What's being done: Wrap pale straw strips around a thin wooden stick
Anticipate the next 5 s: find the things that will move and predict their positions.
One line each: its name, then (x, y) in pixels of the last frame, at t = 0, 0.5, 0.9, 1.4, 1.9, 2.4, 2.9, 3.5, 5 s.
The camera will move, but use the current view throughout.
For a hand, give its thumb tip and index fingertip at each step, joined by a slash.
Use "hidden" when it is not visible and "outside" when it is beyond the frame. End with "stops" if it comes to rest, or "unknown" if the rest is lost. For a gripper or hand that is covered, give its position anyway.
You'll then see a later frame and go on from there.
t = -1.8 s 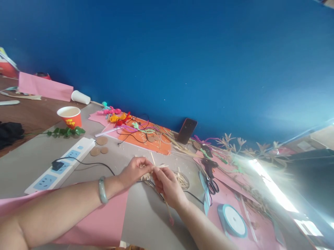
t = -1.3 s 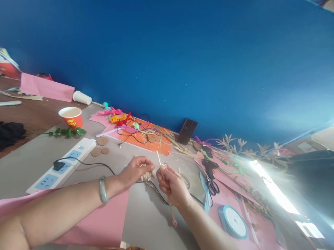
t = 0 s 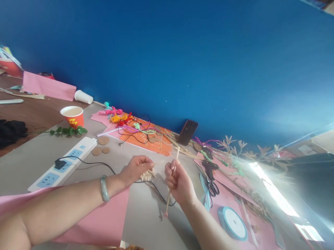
thin wooden stick with pink tip: (172, 181) (187, 178) (195, 182) (189, 172) (165, 166) (161, 166) (173, 167) (173, 165) (274, 135)
pale straw strip: (173, 168) (171, 172) (179, 179) hidden hidden hidden hidden hidden hidden
left hand: (154, 164)/(152, 167) (154, 165)/(152, 167) (151, 161)/(150, 162) (146, 158)/(146, 156) (142, 153)/(144, 154) (143, 152)/(146, 156) (152, 162)/(150, 159) (153, 164)/(152, 165) (154, 166)/(152, 166)
right hand: (173, 160)/(172, 169) (171, 166)/(175, 173) (184, 178)/(190, 184) (178, 170)/(175, 166) (153, 163)/(151, 164) (147, 160)/(148, 162) (158, 157)/(159, 162) (158, 155)/(158, 157) (257, 121)/(263, 129)

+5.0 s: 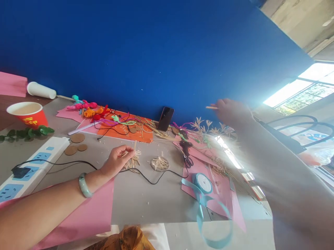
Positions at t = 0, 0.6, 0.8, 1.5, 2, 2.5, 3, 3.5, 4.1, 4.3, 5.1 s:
thin wooden stick with pink tip: (225, 109) (173, 161) (164, 162) (152, 165) (151, 168) (149, 170) (151, 174) (155, 169) (151, 171) stops
pale straw strip: (135, 148) (133, 151) (134, 152) (141, 157) (143, 153) (143, 153) (142, 155) (145, 154) stops
left hand: (135, 152)/(134, 153) (135, 152)/(134, 154) (135, 151)/(135, 154) (140, 159)/(138, 161) (140, 157)/(138, 160) stops
right hand: (214, 100)/(219, 106) (159, 160)/(163, 159) (157, 153)/(154, 153) (142, 152)/(145, 159) (142, 155)/(144, 163) (140, 155)/(142, 167) (144, 152)/(147, 165) (149, 149)/(151, 157) (141, 157)/(145, 160) stops

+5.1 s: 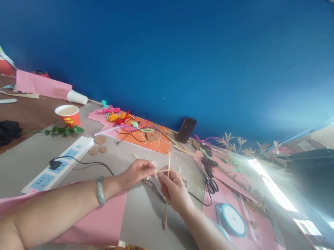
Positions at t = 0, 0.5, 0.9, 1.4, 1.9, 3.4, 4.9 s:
thin wooden stick with pink tip: (168, 190) (167, 191) (165, 195) (167, 195) (170, 194) (164, 194) (176, 186)
pale straw strip: (162, 171) (158, 164) (160, 166) (162, 167) (159, 165) (161, 170) (162, 168)
left hand: (157, 170)/(154, 174) (154, 164)/(152, 168) (155, 168)/(153, 171) (156, 168)/(153, 170) (156, 167)/(154, 169) (156, 171)/(154, 174) (155, 168)/(153, 170)
right hand: (159, 171)/(161, 176) (163, 170)/(158, 167) (158, 172)/(158, 171) (160, 171)/(160, 172) (163, 169)/(162, 168) (159, 170)/(160, 177) (173, 164)/(175, 171)

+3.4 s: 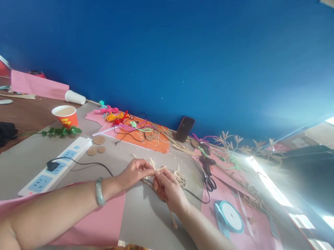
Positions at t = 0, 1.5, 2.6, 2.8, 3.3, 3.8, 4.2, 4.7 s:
thin wooden stick with pink tip: (163, 192) (174, 185) (163, 194) (169, 191) (163, 190) (163, 194) (172, 188) (161, 195)
right hand: (157, 169)/(158, 176) (171, 163)/(173, 170) (160, 168)/(162, 178) (164, 167)/(165, 176) (157, 169)/(159, 178) (159, 168)/(161, 178) (171, 162)/(170, 171) (156, 169)/(156, 178)

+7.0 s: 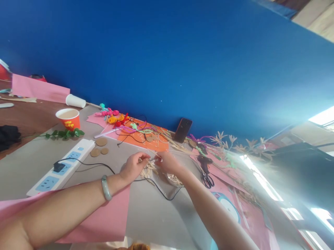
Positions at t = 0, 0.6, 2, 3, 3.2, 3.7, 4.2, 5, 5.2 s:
thin wooden stick with pink tip: (169, 168) (167, 170) (174, 174) (174, 176) (174, 175) (179, 172) (179, 169) (166, 180) (163, 181)
pale straw strip: (153, 160) (152, 164) (155, 166) (157, 170) (158, 171) (161, 168) (160, 166) (159, 161) (160, 162)
left hand: (148, 160)/(150, 159) (149, 163)/(151, 158) (152, 161)/(151, 163) (157, 172)/(157, 177) (157, 173)/(157, 176) (159, 171)/(156, 172) (158, 168)/(155, 170) (155, 162)/(151, 166) (156, 164)/(152, 167)
right hand: (158, 162)/(155, 162) (158, 167)/(157, 171) (162, 168)/(161, 172) (158, 168)/(158, 171) (160, 168)/(160, 174) (166, 164)/(169, 172) (167, 162)/(170, 169) (159, 165)/(157, 166) (156, 167)/(156, 171)

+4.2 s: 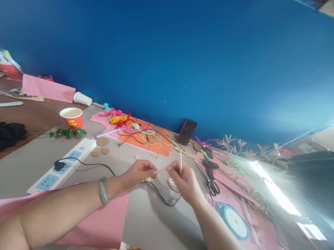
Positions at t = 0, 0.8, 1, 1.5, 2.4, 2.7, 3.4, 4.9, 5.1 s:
thin wooden stick with pink tip: (181, 175) (166, 185) (164, 186) (166, 186) (170, 186) (180, 180) (164, 185) (165, 193) (167, 191)
pale straw strip: (161, 170) (160, 164) (161, 166) (162, 166) (159, 166) (174, 162) (161, 164) (158, 168) (158, 167)
left hand: (159, 172)/(156, 174) (156, 166)/(152, 170) (157, 167)/(153, 171) (157, 169)/(156, 173) (156, 166)/(153, 169) (154, 163)/(152, 167) (156, 166)/(152, 170) stops
right hand: (169, 166)/(171, 174) (160, 169)/(158, 170) (156, 171)/(156, 175) (157, 166)/(160, 173) (164, 163)/(165, 173) (174, 159)/(175, 167) (156, 166)/(156, 173) (160, 166)/(160, 176) (163, 165)/(163, 174)

